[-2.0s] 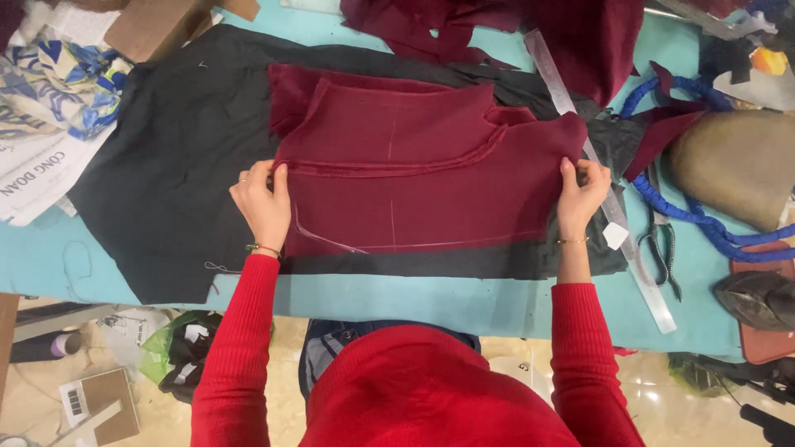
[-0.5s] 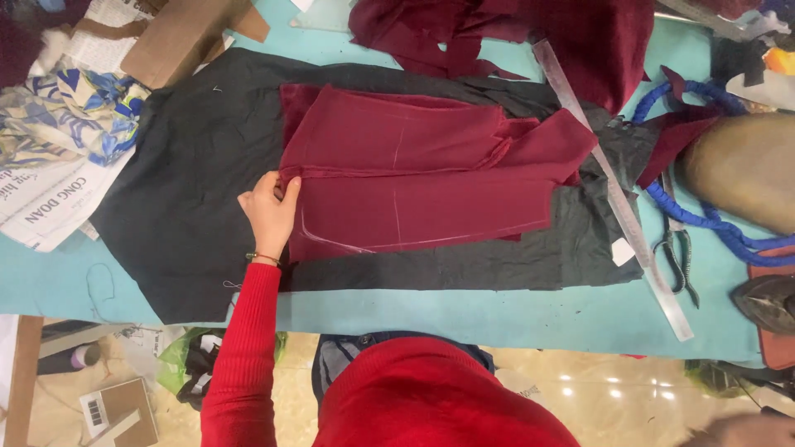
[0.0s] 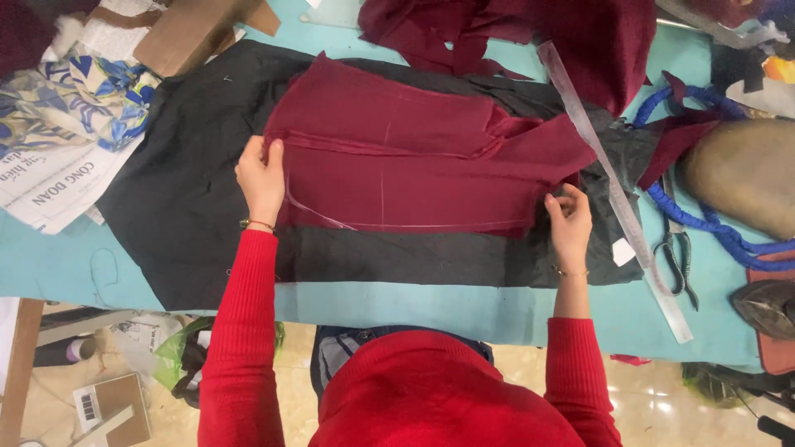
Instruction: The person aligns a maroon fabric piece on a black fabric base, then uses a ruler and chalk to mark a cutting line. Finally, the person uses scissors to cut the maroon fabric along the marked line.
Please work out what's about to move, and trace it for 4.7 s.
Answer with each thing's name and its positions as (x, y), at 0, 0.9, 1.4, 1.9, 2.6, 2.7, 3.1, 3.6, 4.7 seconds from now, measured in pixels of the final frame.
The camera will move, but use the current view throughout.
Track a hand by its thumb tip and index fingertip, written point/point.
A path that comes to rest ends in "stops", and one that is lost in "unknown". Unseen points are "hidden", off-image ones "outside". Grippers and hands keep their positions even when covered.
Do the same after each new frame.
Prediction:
maroon garment piece with chalk lines: (416, 154) (418, 153) (420, 156) (421, 153) (431, 151) (433, 151) (432, 153) (430, 151) (414, 154)
left hand: (277, 144)/(274, 152) (307, 174)/(296, 157) (301, 156)/(295, 152) (288, 139)/(293, 150) (322, 92)/(327, 86) (348, 122)/(338, 111) (340, 166)/(332, 135) (329, 132)/(318, 118) (273, 142)/(268, 147)
right hand: (547, 196)/(567, 186) (525, 208)/(539, 200) (531, 211)/(541, 196) (548, 199)/(556, 185) (537, 207)/(542, 197) (536, 210)/(541, 198) (539, 211)/(545, 199) (535, 206)/(540, 196) (535, 215)/(545, 202)

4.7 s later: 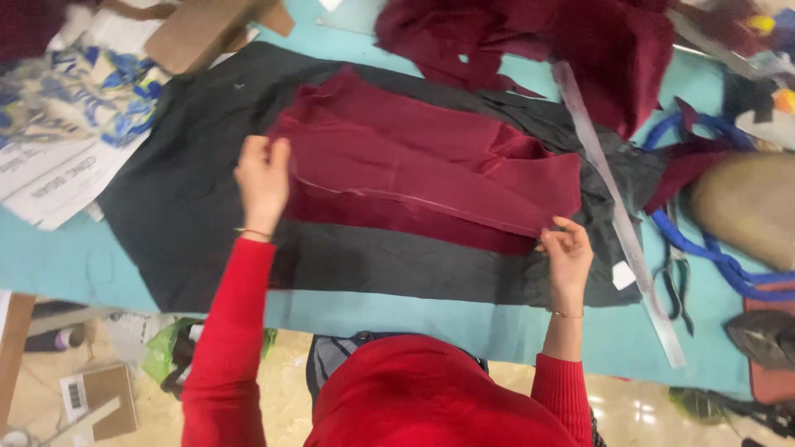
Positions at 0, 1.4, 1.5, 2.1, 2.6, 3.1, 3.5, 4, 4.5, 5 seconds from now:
maroon garment piece with chalk lines: (425, 164) (424, 160) (426, 160) (436, 189) (437, 186) (429, 186) (431, 185) (429, 188) stops
left hand: (283, 143)/(277, 148) (298, 133)/(293, 125) (293, 129)/(289, 122) (292, 192)/(279, 194) (270, 171)/(269, 183) (297, 196)/(283, 201) (306, 210)/(289, 199) (270, 185)/(277, 187) (283, 186)/(295, 195) (289, 217)/(282, 231)
right hand: (542, 232)/(554, 219) (536, 221)/(540, 227) (557, 217)/(560, 222) (554, 232)/(564, 230) (581, 198)/(586, 204) (545, 218)/(550, 222) (553, 210)/(557, 221) (552, 218)/(558, 235) (553, 220)/(559, 236) (562, 218)/(578, 242)

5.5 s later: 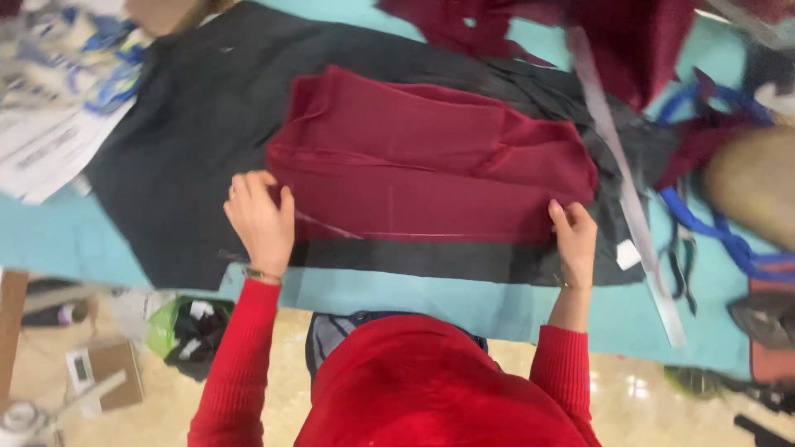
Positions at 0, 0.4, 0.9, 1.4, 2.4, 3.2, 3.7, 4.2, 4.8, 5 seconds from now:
left hand: (289, 193)/(277, 187) (442, 225)/(442, 215) (440, 229)/(425, 226) (429, 197)/(439, 186) (488, 249)/(480, 235) (494, 270)/(517, 223) (361, 245)/(345, 201) (290, 208)/(276, 200) (291, 193)/(278, 190) (295, 192)/(280, 188)
right hand: (555, 205)/(557, 221) (560, 187)/(559, 196) (554, 204)/(553, 213) (543, 217)/(557, 214) (580, 237)/(583, 227) (518, 249)/(532, 224) (396, 259)/(395, 219) (334, 259)/(328, 220) (308, 258)/(302, 221) (304, 257)/(296, 222)

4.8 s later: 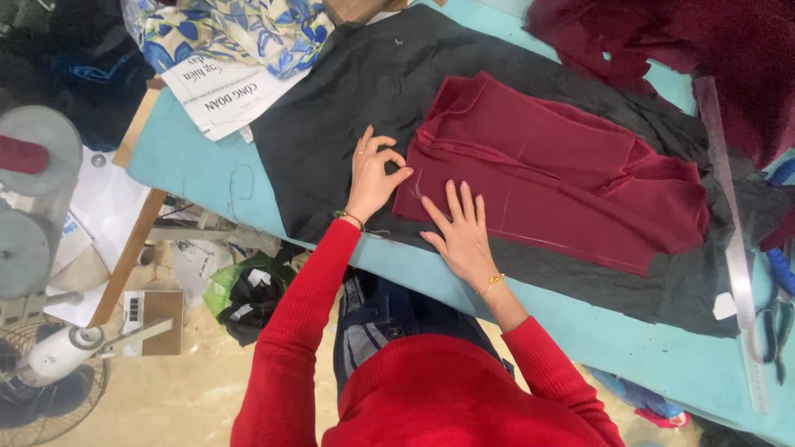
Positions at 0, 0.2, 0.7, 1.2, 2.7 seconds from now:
left hand: (412, 174)/(402, 169) (415, 174)/(403, 167) (414, 169)/(401, 161) (409, 224)/(411, 201) (420, 238)/(409, 216)
right hand: (422, 234)/(423, 200) (418, 233)/(418, 199) (410, 232)/(409, 199) (447, 237)/(455, 202) (630, 293)/(633, 284)

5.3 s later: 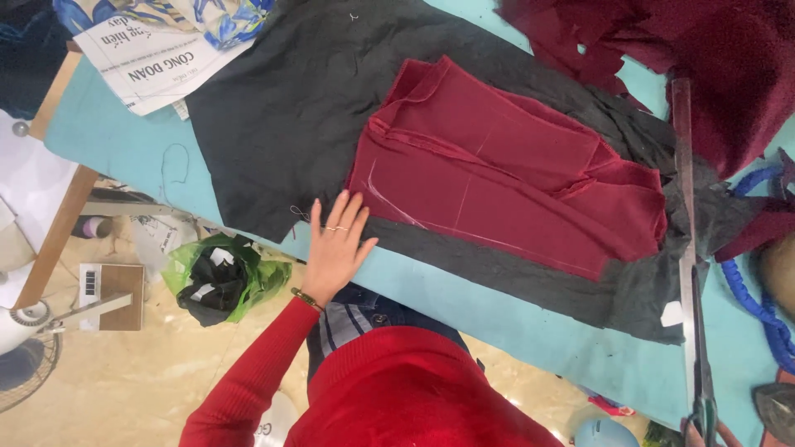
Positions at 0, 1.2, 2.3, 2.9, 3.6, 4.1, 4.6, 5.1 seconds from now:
large tailor's scissors: hidden (537, 278) (479, 290) (476, 282) (462, 265) (464, 262) (463, 262) (457, 263)
left hand: (377, 236)/(367, 208) (357, 213)/(346, 195) (370, 241)/(364, 210) (386, 253)/(369, 213) (388, 254)/(376, 210) (388, 253)/(375, 208) stops

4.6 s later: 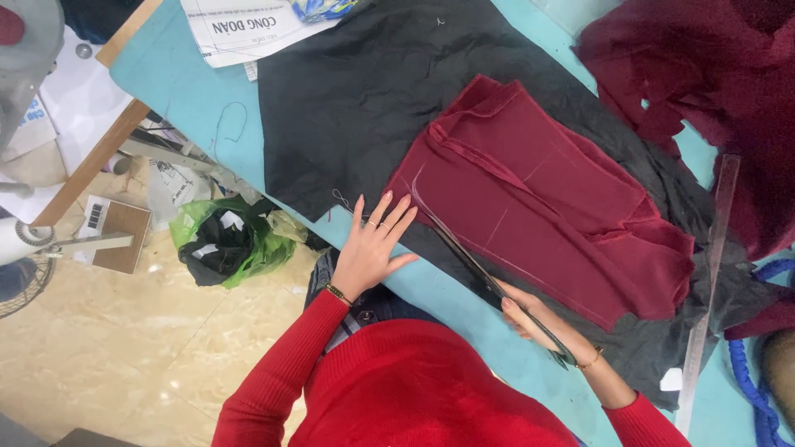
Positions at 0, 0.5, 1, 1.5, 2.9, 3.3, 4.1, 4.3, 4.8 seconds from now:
large tailor's scissors: (489, 282) (486, 281) (483, 282) (474, 280) (451, 285) (448, 285) (447, 290) (443, 286) (431, 286)
left hand: (421, 256)/(418, 209) (422, 256)/(415, 206) (422, 256)/(415, 206) (421, 256)/(411, 205) (406, 230)/(400, 203) (414, 217)/(404, 200) (400, 207)/(400, 203) stops
right hand: (503, 296)/(490, 279) (495, 293)/(482, 301) (488, 287)/(491, 311) (476, 290)/(474, 300) (454, 292)/(450, 315) (449, 294)/(444, 319) (455, 297)/(446, 321) (447, 292)/(439, 314) (435, 293)/(423, 314)

